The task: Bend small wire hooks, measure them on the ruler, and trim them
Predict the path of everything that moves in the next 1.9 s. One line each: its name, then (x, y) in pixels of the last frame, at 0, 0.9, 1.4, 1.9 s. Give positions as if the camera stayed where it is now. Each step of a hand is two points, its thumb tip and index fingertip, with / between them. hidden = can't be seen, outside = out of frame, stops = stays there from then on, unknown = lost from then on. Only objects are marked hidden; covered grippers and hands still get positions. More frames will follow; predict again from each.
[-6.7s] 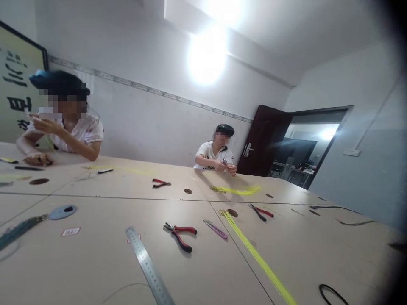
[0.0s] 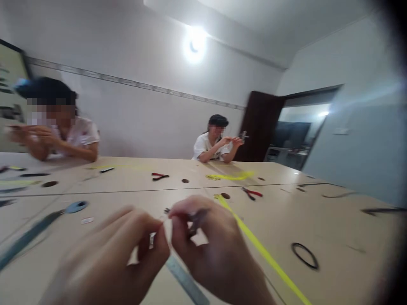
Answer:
small metal scissors: (195, 221) (201, 230) (213, 205) (187, 251)
left hand: (150, 229)/(146, 255) (151, 228)/(151, 257) (142, 225)/(148, 248) (147, 224)/(144, 237)
right hand: (172, 222)/(169, 227) (172, 224)/(172, 230) (198, 200)/(196, 199) outside/(202, 285)

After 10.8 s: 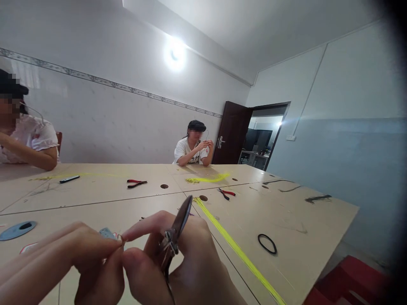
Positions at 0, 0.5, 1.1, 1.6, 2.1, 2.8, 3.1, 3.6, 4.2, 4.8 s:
small metal scissors: (171, 242) (174, 247) (172, 246) (177, 242) (176, 244) (138, 261) (134, 261) (131, 264) (146, 256) (134, 266)
thin wire with a small hook: (121, 239) (124, 239) (126, 238) (125, 235) (127, 238) (108, 230) (107, 230) (110, 229) (107, 230) (105, 230)
right hand: (114, 272)/(120, 243) (123, 256)/(123, 248) (127, 243)/(130, 254) (133, 238)/(130, 239) (131, 239)/(134, 251) unknown

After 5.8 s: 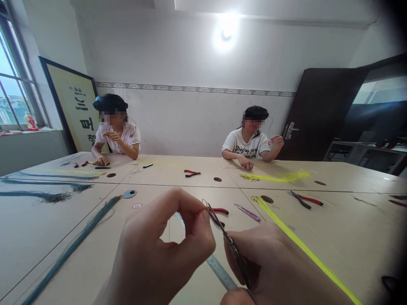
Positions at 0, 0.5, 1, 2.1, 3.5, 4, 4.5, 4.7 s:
right hand: outside/(255, 281) outside/(261, 285) outside/(242, 280) outside/(259, 287) outside/(260, 284) unknown

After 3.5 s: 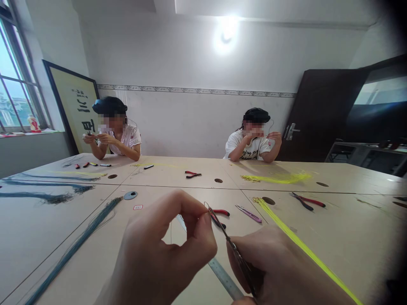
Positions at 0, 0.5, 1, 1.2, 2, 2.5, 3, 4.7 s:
small metal scissors: (233, 246) (233, 245) (234, 245) (233, 245) (238, 245) (235, 245) (245, 219) (256, 265)
thin wire with a small hook: (207, 207) (207, 207) (208, 207) (208, 207) (208, 206) (207, 206) (200, 201) hidden
left hand: (190, 212)/(203, 224) (188, 214)/(201, 228) (189, 215)/(203, 225) (188, 216)/(201, 227) (190, 213)/(203, 227) (187, 213)/(200, 224) (181, 209)/(193, 221) unknown

